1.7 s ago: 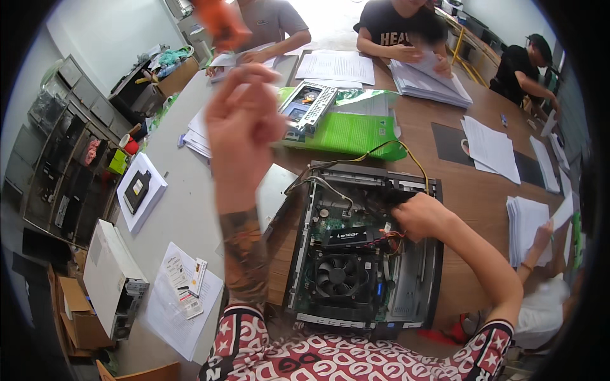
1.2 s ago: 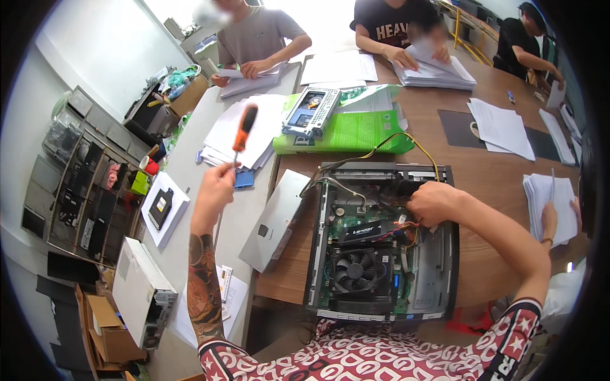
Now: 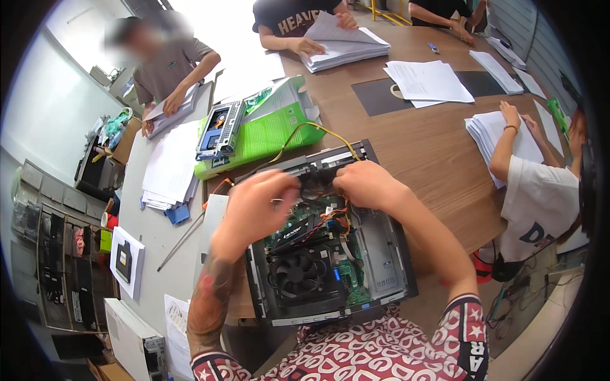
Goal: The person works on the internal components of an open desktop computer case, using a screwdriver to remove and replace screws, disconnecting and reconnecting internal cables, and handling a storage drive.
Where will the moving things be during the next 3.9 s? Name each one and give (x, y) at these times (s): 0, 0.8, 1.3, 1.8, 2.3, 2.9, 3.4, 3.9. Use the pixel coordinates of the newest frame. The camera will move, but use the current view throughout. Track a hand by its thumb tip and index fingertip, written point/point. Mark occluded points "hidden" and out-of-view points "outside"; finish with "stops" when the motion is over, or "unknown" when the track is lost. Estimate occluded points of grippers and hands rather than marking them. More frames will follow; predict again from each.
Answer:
orange, red and black drive cable bundle: (335, 216) (335, 220) (334, 219) (336, 224) (339, 235) (334, 238) (321, 237) (324, 234)
left hand: (281, 194)/(285, 184) (324, 207)/(321, 201) (326, 204)/(330, 197) (328, 218)/(330, 206) (329, 228)/(330, 215) (324, 228)/(326, 217) (317, 228)/(319, 216) (317, 223)/(319, 212)
right hand: (349, 194)/(348, 192) (337, 180)/(337, 181) (365, 145)/(368, 147) (370, 156)/(371, 162) (372, 162)/(375, 164) (369, 164)/(372, 165) (365, 162)/(369, 165) (366, 159)/(369, 164)

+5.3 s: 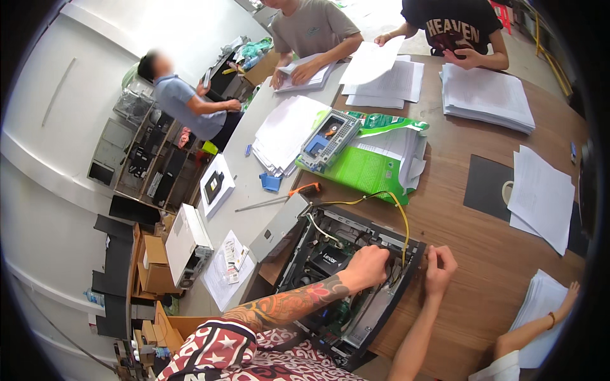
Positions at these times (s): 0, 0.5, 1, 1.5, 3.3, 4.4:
orange, red and black drive cable bundle: (389, 271) (385, 269) (381, 262) (381, 262) (382, 267) (368, 270)
left hand: (380, 265)/(377, 262) (378, 263)/(377, 261) (377, 257)/(377, 254) (376, 259)/(376, 256) (377, 263)/(376, 256) (370, 254)/(376, 253)

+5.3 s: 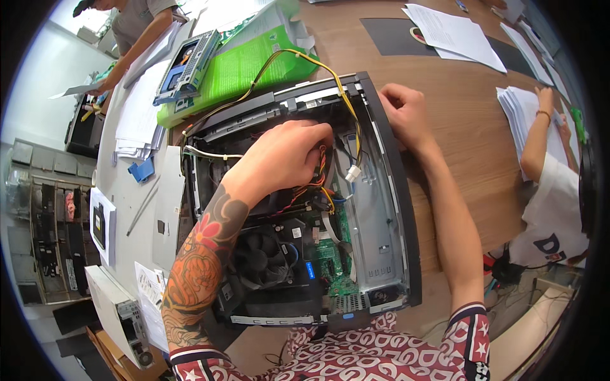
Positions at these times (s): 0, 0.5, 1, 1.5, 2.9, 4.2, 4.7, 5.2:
black Lexar SSD: (266, 203) (282, 192) (301, 180) (289, 129) (328, 29) (304, 65) stops
orange, red and black drive cable bundle: (320, 179) (325, 184) (322, 162) (320, 128) (338, 121) (341, 142) (341, 150) (344, 143)
left hand: (312, 153)/(323, 145) (297, 202)/(323, 159) (278, 167)/(309, 137) (291, 128)/(290, 102) (315, 159)/(311, 147) (315, 160)/(319, 149) (318, 165)/(320, 156) (317, 162)/(318, 155)
right hand: (377, 95)/(381, 105) (402, 310)/(406, 305) (537, 192)/(540, 190) (404, 286)/(407, 282) (311, 38)/(317, 49) (308, 78)/(320, 79) (307, 83)/(316, 77) (307, 78)/(317, 69)

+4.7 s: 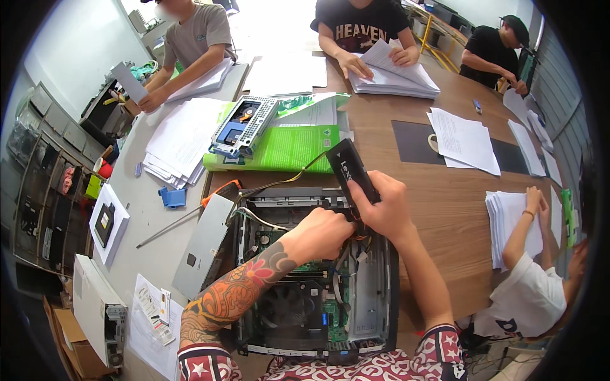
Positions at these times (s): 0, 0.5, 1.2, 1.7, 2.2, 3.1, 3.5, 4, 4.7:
orange, red and black drive cable bundle: (357, 234) (361, 230) (368, 212) (364, 210) (370, 211) (362, 213) (361, 214) (358, 227) (355, 231)
left hand: (337, 241)/(340, 235) (337, 240)/(339, 234) (336, 236)/(337, 231) (335, 235)/(338, 230) (336, 239)/(339, 234) (335, 234)/(338, 228) (338, 236)/(339, 230) (339, 236)/(340, 228) (320, 231)/(324, 227)

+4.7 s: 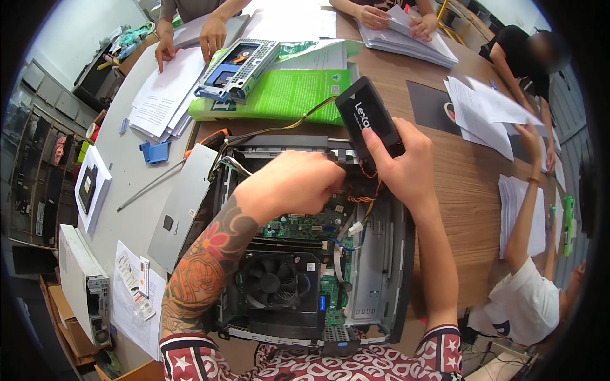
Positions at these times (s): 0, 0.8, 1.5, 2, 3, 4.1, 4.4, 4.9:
orange, red and black drive cable bundle: (362, 196) (348, 193) (349, 196) (355, 196) (357, 196) (362, 197) (365, 197) (367, 199)
left hand: (320, 194)/(325, 189) (263, 204)/(260, 196) (290, 199)/(285, 186) (290, 196)/(289, 191) (293, 196)/(288, 191) (325, 196)/(343, 180) (332, 203)/(346, 190) (337, 205)/(347, 197)

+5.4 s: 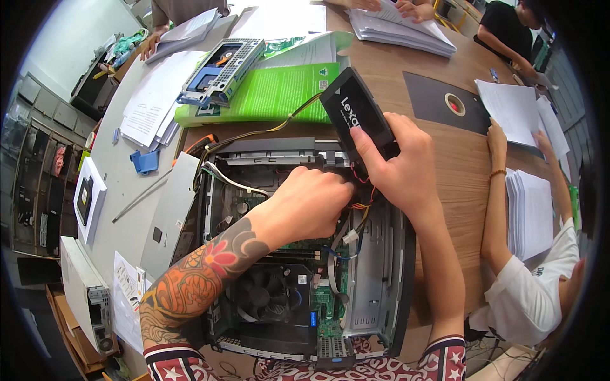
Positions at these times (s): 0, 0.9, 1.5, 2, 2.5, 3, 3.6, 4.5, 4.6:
orange, red and black drive cable bundle: (360, 204) (365, 201) (375, 194) (373, 196) (358, 199) (349, 201) (354, 204) (359, 204) (360, 204)
left hand: (332, 206)/(333, 200) (337, 209)/(343, 196) (336, 214)/(340, 199) (337, 215)/(344, 199) (332, 211)/(346, 192) (328, 209)/(337, 196) (328, 209)/(340, 200) stops
right hand: (358, 132)/(374, 136) (360, 132)/(374, 135) (366, 131)/(378, 131) (364, 133)/(377, 133) (357, 137)/(372, 136) (352, 137)/(364, 130) (355, 138)/(368, 139) stops

